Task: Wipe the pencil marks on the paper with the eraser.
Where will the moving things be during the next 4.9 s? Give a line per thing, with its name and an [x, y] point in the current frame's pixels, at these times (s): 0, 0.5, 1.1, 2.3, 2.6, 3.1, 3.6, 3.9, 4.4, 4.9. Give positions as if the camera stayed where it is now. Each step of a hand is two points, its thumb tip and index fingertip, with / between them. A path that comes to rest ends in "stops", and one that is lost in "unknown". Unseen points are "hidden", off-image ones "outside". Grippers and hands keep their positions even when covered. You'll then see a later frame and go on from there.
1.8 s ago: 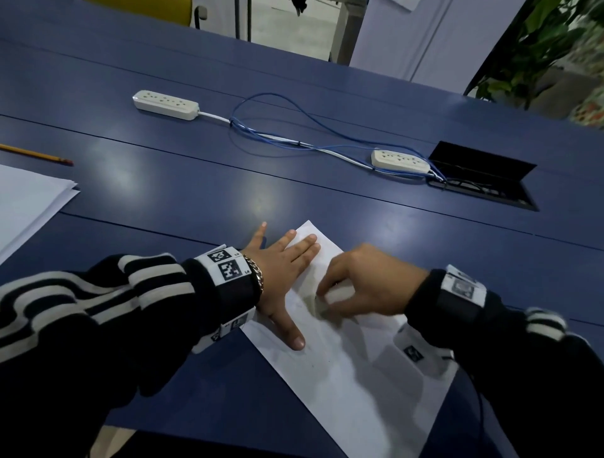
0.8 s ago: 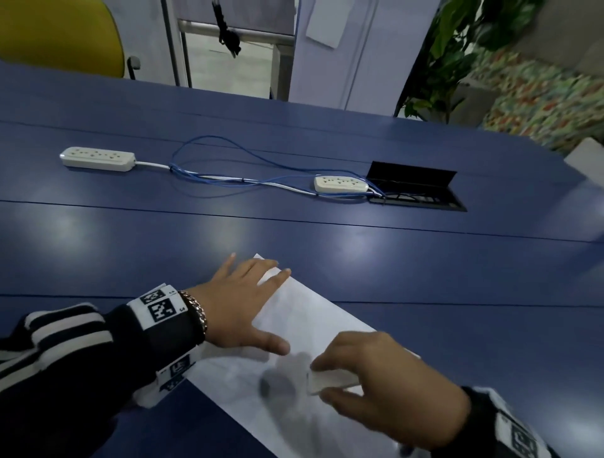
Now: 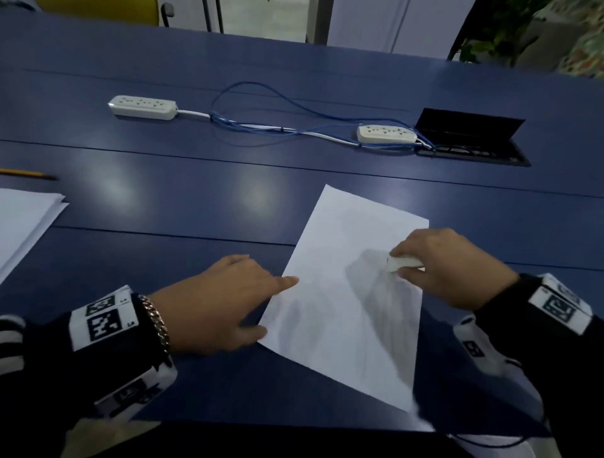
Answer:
white sheet of paper: [351, 286] [351, 286] [351, 286] [326, 271] [322, 264] [324, 267] [324, 267] [324, 267] [317, 286] [314, 292]
white rectangular eraser: [407, 263] [321, 280] [312, 308] [384, 317] [389, 297] [344, 326] [365, 273] [361, 274] [390, 304] [364, 257]
left hand: [273, 326]/[298, 273] [285, 332]/[311, 245] [282, 338]/[311, 242] [318, 346]/[314, 269] [324, 350]/[337, 252] [328, 356]/[335, 251] [329, 362]/[333, 250] [329, 361]/[334, 249] [304, 363]/[332, 272] [310, 353]/[336, 245]
right hand: [398, 271]/[391, 258] [311, 290]/[308, 273] [304, 324]/[303, 320] [374, 324]/[367, 308] [379, 304]/[373, 289] [336, 335]/[347, 332] [354, 282]/[356, 269] [351, 286]/[350, 273] [378, 316]/[374, 301] [350, 265]/[352, 252]

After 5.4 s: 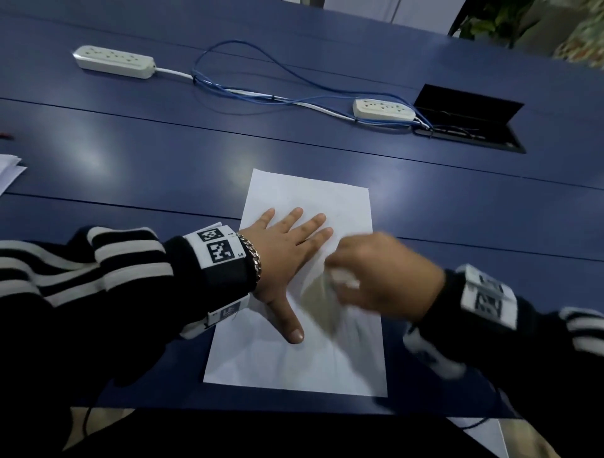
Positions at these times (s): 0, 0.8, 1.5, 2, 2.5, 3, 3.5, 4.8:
white sheet of paper: [304, 274] [304, 274] [299, 250] [296, 250] [296, 250] [290, 236] [294, 248] [294, 248]
white rectangular eraser: [344, 278] [407, 296] [350, 289] [328, 287] [321, 268] [337, 266] [330, 299] [339, 245]
left hand: [297, 341]/[326, 225] [289, 332]/[325, 218] [280, 323]/[311, 233] [276, 331]/[314, 226] [278, 333]/[313, 225] [286, 320]/[323, 231] [285, 326]/[321, 229] [285, 317]/[316, 217]
right hand: [336, 286]/[338, 280] [390, 304]/[386, 290] [337, 303]/[332, 281] [317, 299]/[312, 290] [308, 279]/[311, 272] [328, 276]/[328, 268] [319, 317]/[312, 308] [325, 255]/[324, 237]

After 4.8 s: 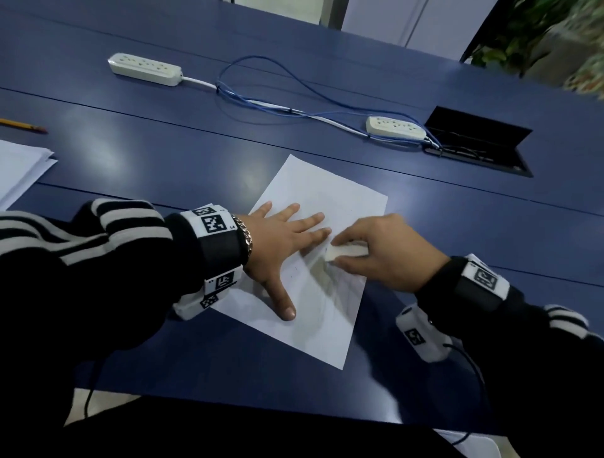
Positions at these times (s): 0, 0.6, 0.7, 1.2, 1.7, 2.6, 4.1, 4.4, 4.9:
white rectangular eraser: [347, 252] [337, 300] [339, 286] [342, 278] [341, 314] [339, 328] [361, 257] [353, 276] [390, 261]
left hand: [291, 318]/[326, 224] [288, 324]/[327, 226] [288, 324]/[326, 225] [290, 323]/[327, 227] [306, 350]/[330, 241] [307, 350]/[331, 243] [301, 344]/[332, 235] [301, 343]/[332, 234] [300, 333]/[332, 228]
right hand: [333, 261]/[333, 244] [328, 312]/[326, 308] [327, 299]/[328, 294] [327, 291]/[329, 277] [327, 326]/[326, 323] [325, 336]/[327, 329] [349, 263]/[352, 255] [347, 283]/[345, 276] [399, 252]/[390, 267]

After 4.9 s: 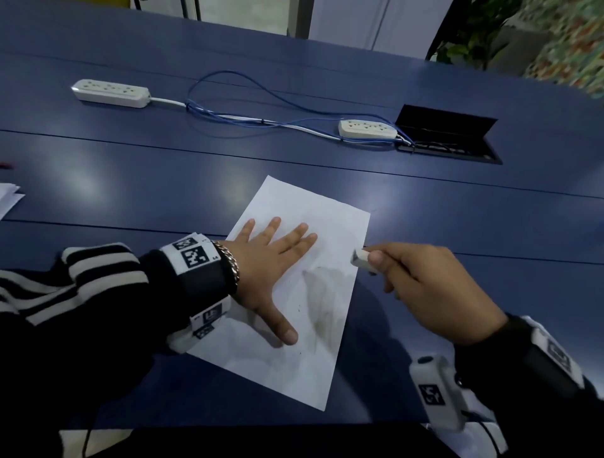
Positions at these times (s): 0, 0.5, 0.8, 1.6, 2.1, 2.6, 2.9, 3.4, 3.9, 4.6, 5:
white sheet of paper: [288, 281] [288, 281] [288, 281] [288, 281] [292, 275] [282, 269] stops
white rectangular eraser: [369, 262] [365, 319] [358, 262] [357, 273] [399, 260] [352, 275] [350, 274] [340, 304] [375, 257] [356, 278] [374, 256]
left hand: [289, 344]/[312, 235] [252, 311]/[260, 217] [308, 342]/[325, 241] [307, 348]/[336, 245] [296, 334]/[327, 230] [310, 361]/[327, 253] [311, 362]/[326, 252] [311, 363]/[325, 250] [309, 353]/[324, 245] [314, 345]/[342, 241] [309, 346]/[332, 237]
right hand: [376, 252]/[370, 267] [349, 331]/[344, 308] [349, 274]/[344, 252] [348, 282]/[349, 277] [391, 266]/[387, 254] [342, 283]/[341, 267] [340, 282]/[342, 278] [336, 313]/[340, 313] [367, 262]/[363, 252] [350, 285]/[348, 281] [367, 263]/[364, 250]

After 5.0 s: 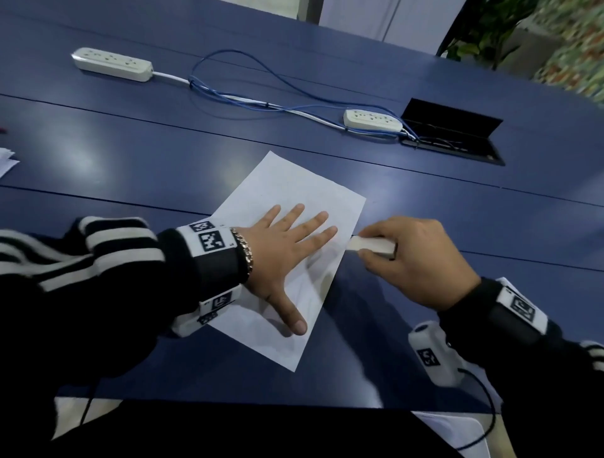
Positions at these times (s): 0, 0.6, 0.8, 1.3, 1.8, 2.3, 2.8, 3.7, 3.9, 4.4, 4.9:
white rectangular eraser: [372, 246] [329, 309] [334, 294] [339, 303] [362, 324] [323, 302] [323, 280] [346, 286] [335, 284] [325, 278] [326, 262]
left hand: [301, 330]/[330, 224] [291, 346]/[323, 240] [292, 348]/[323, 240] [292, 348]/[324, 241] [283, 347]/[303, 242] [275, 345]/[308, 235] [277, 346]/[306, 233] [291, 308]/[308, 214] [291, 318]/[312, 222] [288, 321]/[311, 215] [290, 324]/[312, 215]
right hand: [364, 252]/[362, 239] [326, 321]/[320, 318] [328, 301]/[327, 300] [331, 307]/[331, 305] [350, 332]/[348, 305] [313, 312]/[310, 295] [308, 286]/[314, 284] [337, 293]/[331, 277] [328, 294]/[322, 281] [318, 284]/[318, 283] [322, 269]/[323, 264]

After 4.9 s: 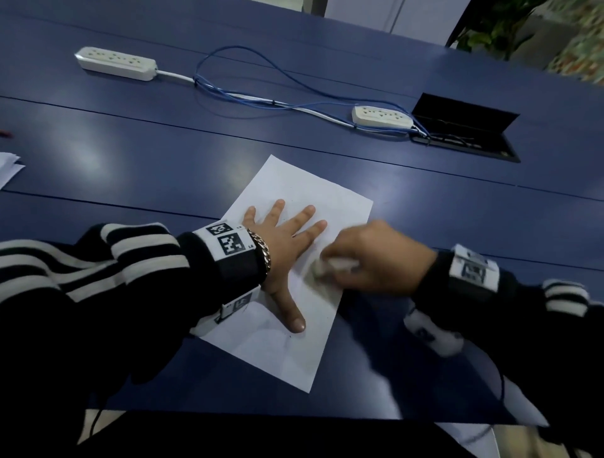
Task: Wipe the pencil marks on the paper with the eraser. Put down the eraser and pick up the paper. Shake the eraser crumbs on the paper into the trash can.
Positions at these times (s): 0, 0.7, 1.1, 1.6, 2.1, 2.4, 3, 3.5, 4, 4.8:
white sheet of paper: [286, 264] [278, 264] [273, 278] [274, 266] [275, 279] [272, 280] [272, 282] [258, 314] outside outside
white rectangular eraser: [336, 267] [405, 242] [407, 308] [422, 296] [425, 301] stops
left hand: [300, 332]/[321, 218] [301, 325]/[315, 215] [268, 204]/[265, 164] [262, 182]/[263, 164] [265, 194]/[258, 171] [259, 196]/[254, 175] [239, 184]/[240, 180] [176, 273]/[181, 253] outside/[285, 446] outside
right hand: [333, 276]/[333, 269] [394, 241]/[394, 225] [401, 321]/[395, 282] [410, 303]/[416, 279] [318, 406]/[281, 372] [308, 401]/[296, 386] [302, 439]/[294, 391] [402, 452]/[392, 443] outside outside

